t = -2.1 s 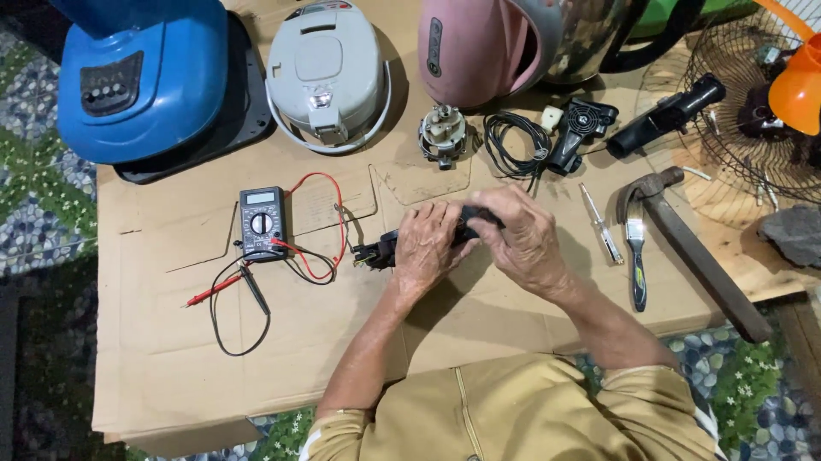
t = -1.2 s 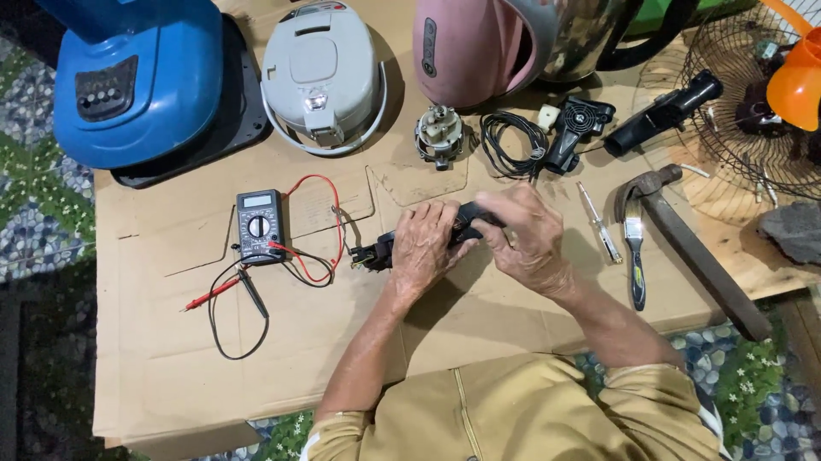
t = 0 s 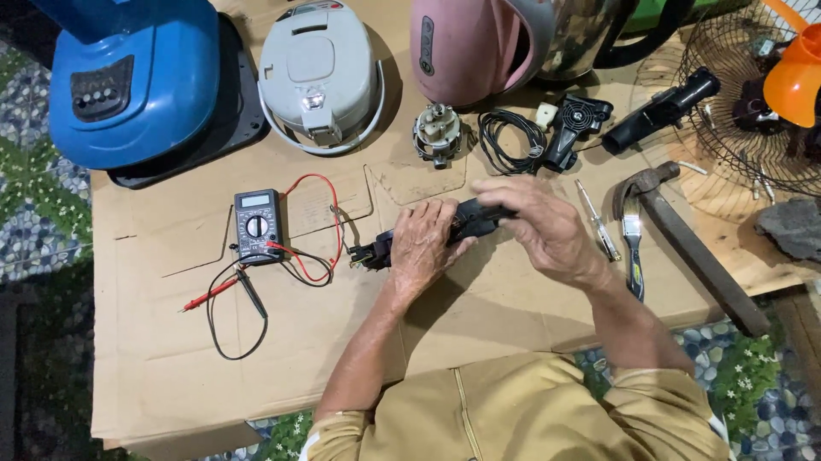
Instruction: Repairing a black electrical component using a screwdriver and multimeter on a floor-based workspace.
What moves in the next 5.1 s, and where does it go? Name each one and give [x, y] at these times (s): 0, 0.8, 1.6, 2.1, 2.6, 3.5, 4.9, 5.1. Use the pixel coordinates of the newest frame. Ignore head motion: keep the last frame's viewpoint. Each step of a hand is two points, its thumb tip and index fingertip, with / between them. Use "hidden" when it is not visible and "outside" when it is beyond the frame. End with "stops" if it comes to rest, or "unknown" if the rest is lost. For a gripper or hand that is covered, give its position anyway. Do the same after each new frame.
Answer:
black-handled screwdriver: [498, 211] [510, 221] [524, 226] [492, 191] [491, 245] [493, 222] [514, 208] [507, 222]
right hand: [496, 219]/[479, 196] [503, 225]/[505, 206] [507, 224]/[523, 210] [471, 200]/[475, 175] [481, 252]/[477, 243] [493, 235]/[477, 210] [498, 214]/[513, 192] [494, 226]/[503, 206]

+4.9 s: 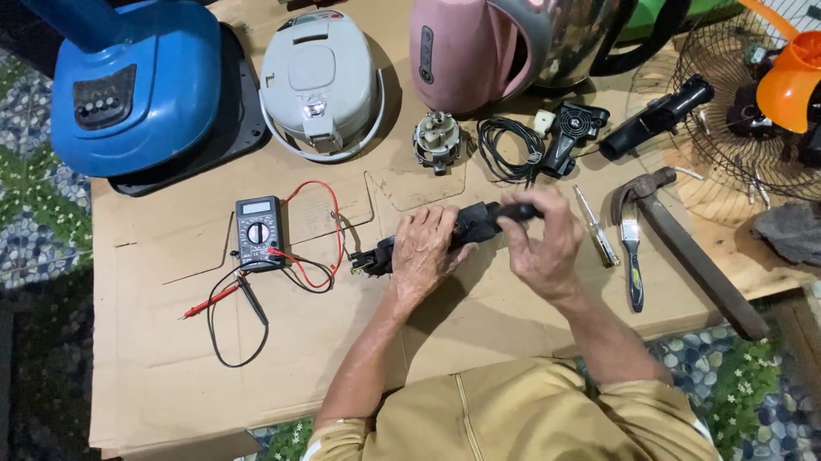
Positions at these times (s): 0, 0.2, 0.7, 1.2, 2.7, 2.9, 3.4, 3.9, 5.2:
black electrical component: [430, 239] [429, 238] [430, 238] [431, 236] [436, 237] [436, 238] [442, 239] [453, 228] [450, 246]
black-handled screwdriver: [516, 211] [509, 226] [506, 199] [530, 222] [554, 198] [607, 215] [570, 222] [546, 225] [539, 222]
left hand: [469, 249]/[456, 212] [470, 250]/[456, 212] [470, 245]/[456, 210] [469, 247]/[455, 210] [472, 248]/[457, 209] [477, 252]/[453, 210] [455, 263]/[446, 221] [462, 227]/[448, 210] [454, 257]/[461, 232]
right hand: [499, 217]/[515, 195] [496, 229]/[505, 210] [488, 206]/[490, 184] [521, 221]/[530, 207] [530, 195]/[548, 183] [616, 213]/[641, 209] [561, 230]/[572, 223] [545, 252]/[531, 237] [542, 240]/[535, 232]

